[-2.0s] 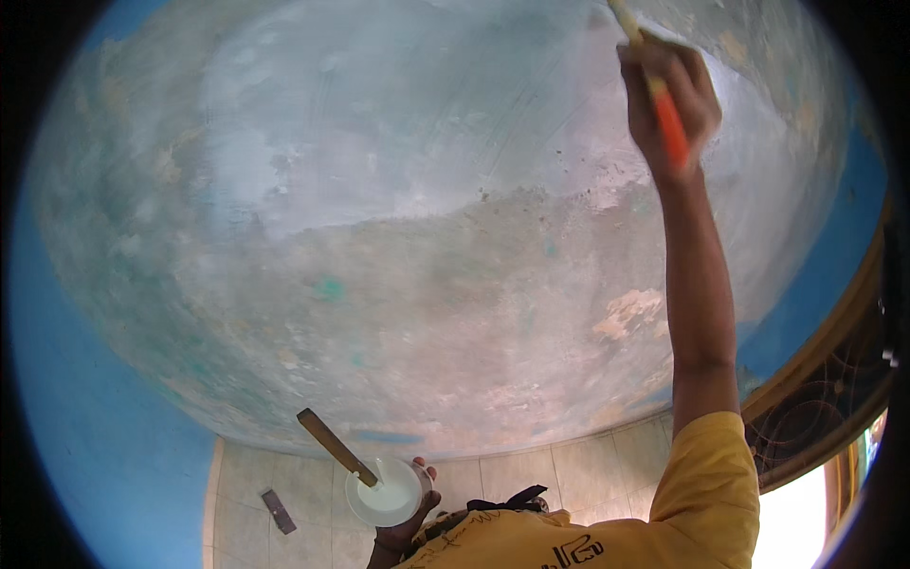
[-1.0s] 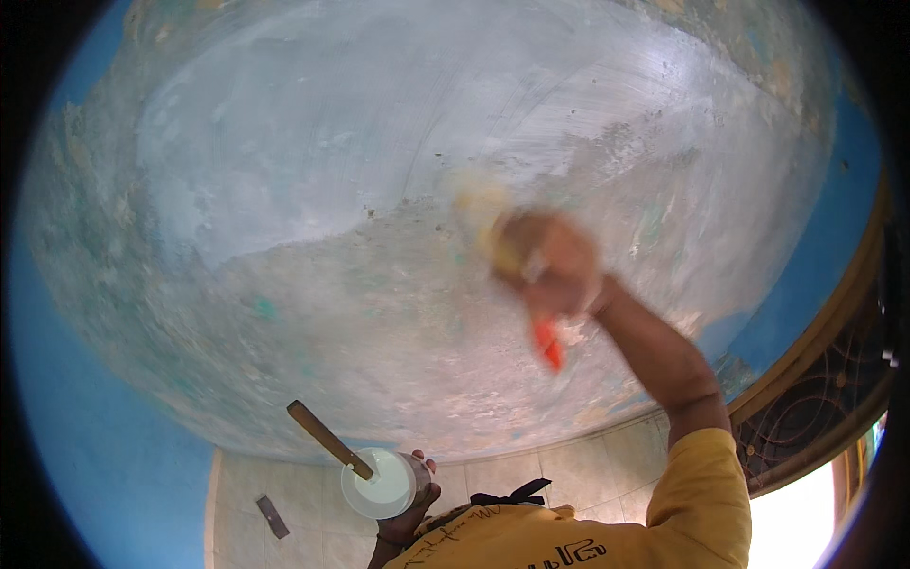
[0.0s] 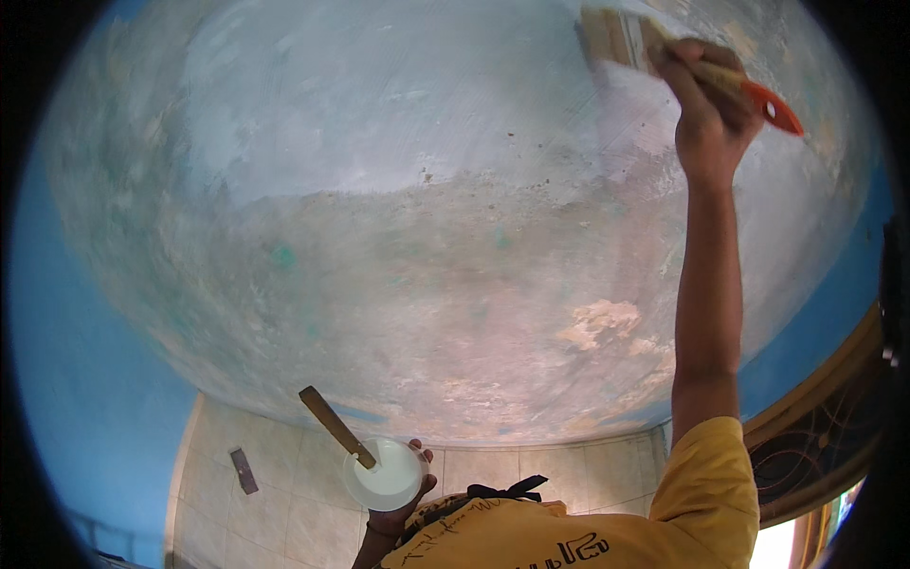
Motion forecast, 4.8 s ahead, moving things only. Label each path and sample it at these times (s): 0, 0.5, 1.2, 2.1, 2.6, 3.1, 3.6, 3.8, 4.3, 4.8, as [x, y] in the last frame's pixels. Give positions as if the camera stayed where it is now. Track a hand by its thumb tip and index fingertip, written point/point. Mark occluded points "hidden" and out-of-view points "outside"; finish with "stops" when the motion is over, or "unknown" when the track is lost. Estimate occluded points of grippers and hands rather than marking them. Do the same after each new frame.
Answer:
paintbrush with orange-tipped handle: [682, 64] [769, 115] [260, 133] [457, 268] [858, 217] hidden [860, 183] [786, 246] hidden [694, 546]
white paint tub with wooden stir stick: [384, 475] [385, 471] [387, 471] [388, 469] [444, 514] [465, 525] [508, 551] [516, 551] [509, 530] [514, 515]
left hand: [416, 476]/[411, 446] [420, 477]/[408, 445] [406, 467]/[410, 443] [394, 460]/[413, 443] [486, 525]/[482, 477] [490, 519]/[503, 477] [531, 536]/[546, 498] [522, 531]/[546, 497] [456, 521]/[517, 486] [439, 501]/[489, 472]
right hand: [653, 77]/[651, 69] [765, 117]/[769, 111] [289, 124]/[273, 107] [451, 287]/[460, 272] [843, 205]/[852, 202] unknown

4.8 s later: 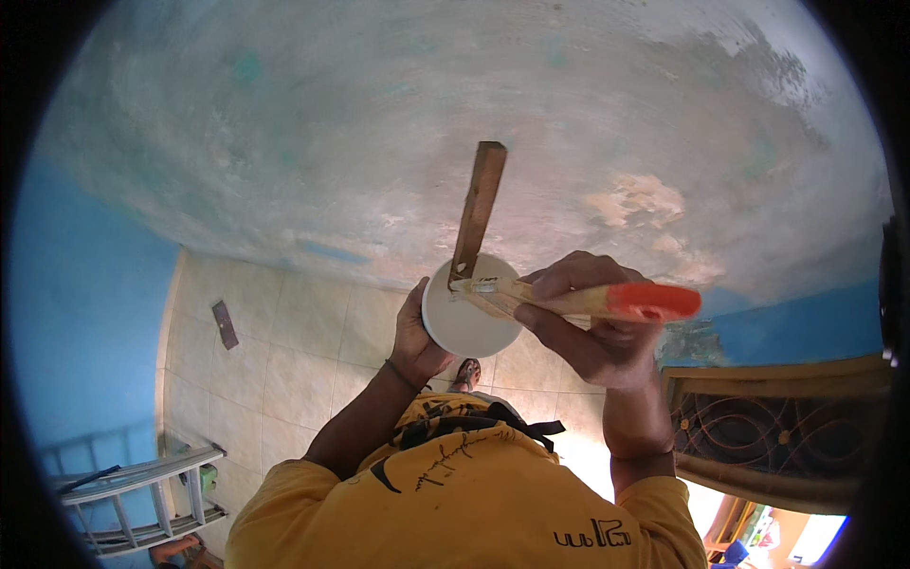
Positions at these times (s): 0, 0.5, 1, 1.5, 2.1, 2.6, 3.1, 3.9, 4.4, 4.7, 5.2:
paintbrush with orange-tipped handle: [562, 300] [489, 279] [488, 270] [531, 266] [531, 282] [741, 168] [572, 139] [647, 185] [624, 173] [730, 185] [616, 205]
white paint tub with wooden stir stick: [472, 306] [450, 298] [448, 293] [459, 292] [447, 287] [427, 291] [400, 292] [406, 294] [405, 290] [401, 300] [418, 291]
left hand: [423, 278]/[463, 266] [399, 271]/[444, 265] [394, 267]/[437, 261] [409, 268]/[453, 266] [417, 264]/[462, 262] [412, 275]/[461, 277] [394, 277]/[431, 269] [459, 310]/[465, 285] [463, 330]/[466, 283] [424, 291]/[447, 273] [448, 301]/[469, 281]
right hand: [530, 315]/[545, 292] [471, 298]/[469, 274] [470, 288]/[476, 264] [546, 258]/[558, 243] [562, 280]/[550, 262] [744, 179]/[754, 183] [580, 140]/[590, 126] [638, 184]/[646, 176] [620, 176]/[630, 171] [717, 180]/[720, 176] [623, 200]/[625, 194]

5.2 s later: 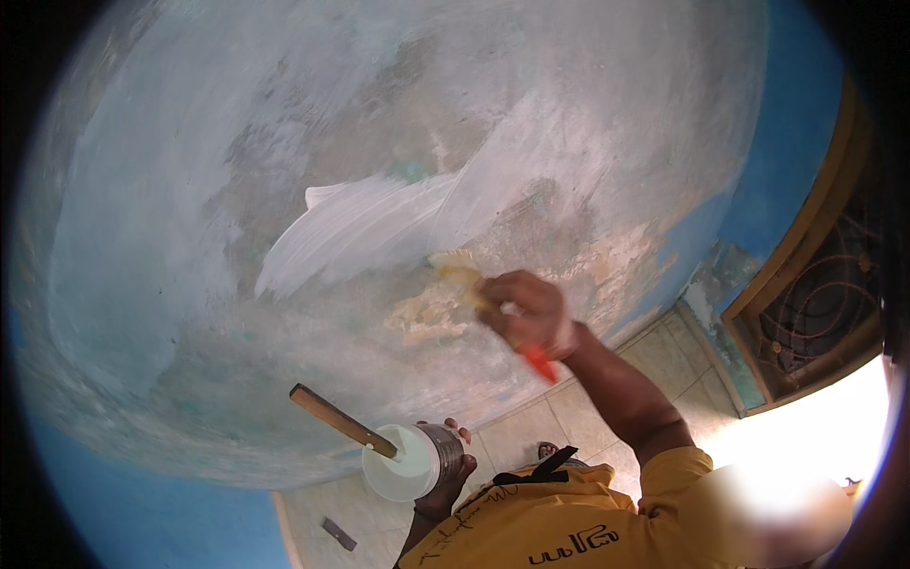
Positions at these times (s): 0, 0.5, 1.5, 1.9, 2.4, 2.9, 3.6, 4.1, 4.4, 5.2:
paintbrush with orange-tipped handle: [492, 309] [505, 243] [533, 176] [589, 104] [605, 33] [431, 314] [457, 172] [641, 63] [379, 197] [490, 68]
left hand: [432, 455]/[444, 430] [416, 455]/[432, 434] [406, 453]/[422, 435] [406, 449]/[422, 429] [408, 456]/[427, 434] [445, 461]/[443, 437] [403, 455]/[422, 433] [412, 454]/[432, 431] [405, 455]/[426, 432] [411, 451]/[432, 430]
right hand: [497, 297]/[491, 295] [500, 255]/[500, 246] [513, 195]/[511, 185] [566, 106]/[570, 101] [577, 45]/[586, 32] [438, 312]/[425, 307] [467, 168]/[456, 160] [611, 57]/[618, 51] [369, 185]/[367, 177] [463, 95]/[460, 86]

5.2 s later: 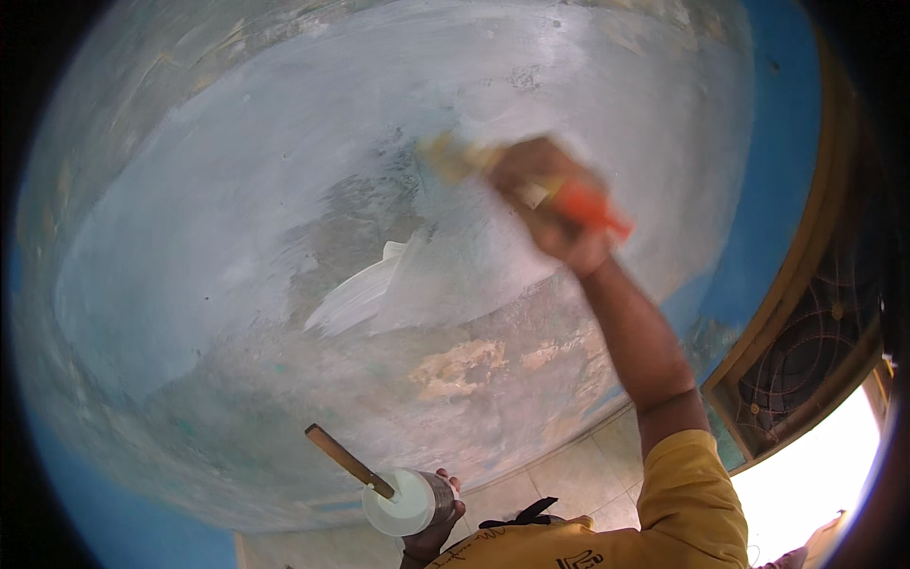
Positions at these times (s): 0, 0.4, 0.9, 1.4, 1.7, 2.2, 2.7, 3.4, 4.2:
paintbrush with orange-tipped handle: [519, 181] [625, 94] [594, 123] [440, 364] [588, 142] [463, 278] [444, 242] [570, 241] [632, 131]
left hand: [402, 493]/[424, 476] [399, 495]/[424, 477] [398, 490]/[423, 474] [416, 494]/[428, 474] [416, 494]/[426, 474] [402, 490]/[420, 473] [400, 490]/[419, 475] [402, 490]/[431, 476] [450, 505]/[438, 475]
right hand: [496, 200]/[495, 194] [591, 88]/[596, 75] [589, 137]/[590, 128] [443, 352]/[435, 345] [568, 153]/[574, 143] [460, 272]/[459, 264] [437, 227]/[437, 224] [551, 232]/[554, 233] [622, 120]/[632, 116]

